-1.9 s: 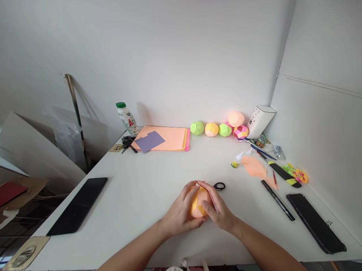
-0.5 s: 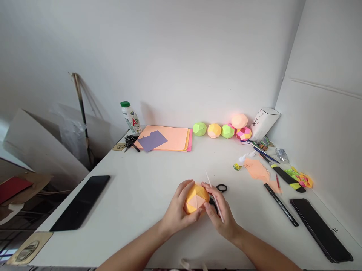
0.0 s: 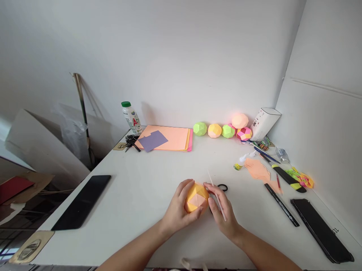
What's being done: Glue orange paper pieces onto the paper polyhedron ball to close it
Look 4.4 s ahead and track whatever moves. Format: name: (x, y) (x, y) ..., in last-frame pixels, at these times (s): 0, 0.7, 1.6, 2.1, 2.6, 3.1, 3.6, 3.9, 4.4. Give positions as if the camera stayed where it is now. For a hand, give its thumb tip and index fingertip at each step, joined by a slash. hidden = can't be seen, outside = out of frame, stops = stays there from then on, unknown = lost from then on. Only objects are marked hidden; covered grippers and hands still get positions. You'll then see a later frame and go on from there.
orange paper polyhedron ball: (197, 199) (192, 193) stops
thin pink stick: (217, 197) (213, 224) (215, 215) (212, 222) (218, 209) (219, 205) (217, 207) (218, 205) (217, 204)
left hand: (200, 204)/(196, 182) (197, 196)/(189, 177) (196, 198)/(189, 177) (198, 199)/(191, 178) stops
right hand: (212, 199)/(207, 187) (211, 233)/(198, 216) (215, 216)/(203, 211) (207, 234)/(201, 211) (218, 213)/(208, 204) (216, 200)/(208, 206) (213, 203)/(206, 211) (217, 202)/(209, 210) (214, 205)/(208, 209)

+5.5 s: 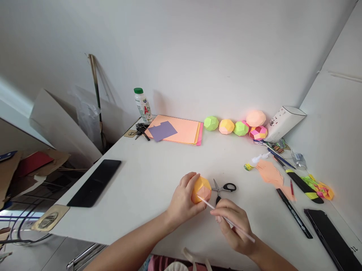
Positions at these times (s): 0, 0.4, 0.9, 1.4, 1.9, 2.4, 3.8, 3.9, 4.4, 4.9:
thin pink stick: (226, 218) (222, 229) (221, 231) (224, 230) (223, 233) (224, 232) (222, 232) (222, 232) (222, 232) (237, 192)
right hand: (222, 216)/(211, 216) (219, 224)/(207, 217) (219, 224)/(208, 215) (220, 222)/(212, 215) (220, 226)/(208, 221) (220, 223)/(210, 218) (214, 228)/(211, 215) (214, 228)/(211, 214) (213, 227)/(210, 214) (237, 186)/(227, 177)

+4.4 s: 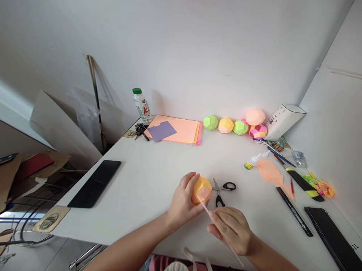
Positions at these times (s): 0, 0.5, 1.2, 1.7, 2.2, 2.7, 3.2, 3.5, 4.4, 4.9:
orange paper polyhedron ball: (201, 191) (202, 190) (211, 196) (212, 198) (213, 198) (210, 197) stops
thin pink stick: (221, 231) (236, 191) (239, 181) stops
left hand: (207, 196)/(201, 175) (206, 195)/(201, 175) (207, 199)/(205, 176) (206, 199)/(210, 181) stops
right hand: (212, 226)/(209, 214) (237, 185)/(227, 176) (211, 204)/(213, 180) (213, 206)/(207, 189) (213, 206)/(213, 182) (206, 210)/(211, 185) stops

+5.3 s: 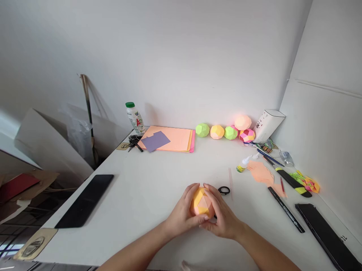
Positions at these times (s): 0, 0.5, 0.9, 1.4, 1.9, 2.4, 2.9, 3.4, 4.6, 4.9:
glue bottle with yellow-green label: (243, 165) (243, 165) (243, 165) (243, 165) (243, 165) (243, 165) (243, 165) (243, 165) (235, 170) (242, 193)
left hand: (207, 217)/(202, 185) (205, 213)/(201, 186) (205, 215)/(204, 187) (210, 231)/(206, 188) (208, 221)/(210, 201) (207, 224)/(203, 190) (211, 227)/(204, 187) (207, 222)/(205, 189) (207, 221)/(203, 188) (210, 230)/(207, 192)
right hand: (201, 224)/(205, 191) (208, 216)/(206, 193) (207, 215)/(205, 189) (206, 217)/(206, 187) (204, 217)/(206, 187) (213, 206)/(206, 191) (209, 207)/(202, 191) (211, 206)/(206, 190) (235, 176)/(234, 165) (248, 197)/(240, 187)

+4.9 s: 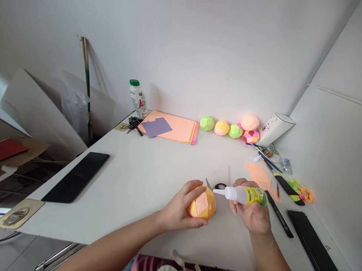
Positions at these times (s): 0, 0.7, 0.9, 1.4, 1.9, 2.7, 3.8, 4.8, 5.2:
orange paper polyhedron ball: (202, 204) (202, 207) (202, 208) (201, 207) (201, 207) (200, 199) (196, 192) (204, 215) (204, 216)
glue bottle with yellow-green label: (245, 195) (227, 201) (226, 204) (223, 201) (222, 199) (234, 221) (243, 195) (222, 200) (222, 199)
left hand: (206, 226)/(208, 188) (207, 231)/(209, 192) (208, 231)/(210, 193) (209, 230)/(210, 193) (209, 230)/(210, 193) (207, 217)/(205, 186) (202, 204)/(199, 178) (211, 237)/(213, 198) (210, 237)/(212, 199)
right hand: (254, 201)/(245, 188) (233, 202)/(232, 197) (231, 208)/(230, 199) (228, 204)/(228, 197) (228, 198)/(229, 197) (235, 236)/(240, 211) (233, 188)/(242, 184) (235, 204)/(225, 191) (234, 203)/(224, 191)

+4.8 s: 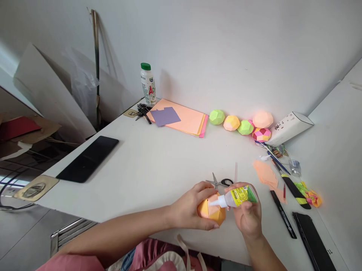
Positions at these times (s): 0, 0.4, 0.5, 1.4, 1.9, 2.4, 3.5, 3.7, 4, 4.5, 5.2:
orange paper polyhedron ball: (212, 209) (211, 210) (211, 209) (211, 210) (211, 210) (211, 211) (208, 195) (201, 179) (199, 176) (201, 180) (202, 183)
glue bottle with yellow-green label: (236, 198) (235, 196) (235, 196) (235, 195) (235, 196) (235, 197) (258, 200) (252, 187) (249, 184) (248, 184) (243, 197)
left hand: (218, 231)/(221, 194) (218, 231)/(221, 194) (218, 231)/(221, 194) (219, 232)/(221, 195) (219, 231)/(221, 195) (219, 232)/(222, 196) (214, 212)/(214, 180) (207, 190)/(204, 165) (204, 186)/(202, 164) (206, 191)/(206, 168) (208, 195)/(205, 170)
right hand: (248, 202)/(237, 189) (247, 201)/(235, 189) (247, 200)/(234, 189) (247, 198)/(235, 188) (247, 198)/(235, 188) (247, 199)/(236, 189) (260, 203)/(258, 191) (250, 187)/(253, 182) (245, 183)/(249, 179) (243, 184)/(247, 179) (248, 182)/(231, 184)

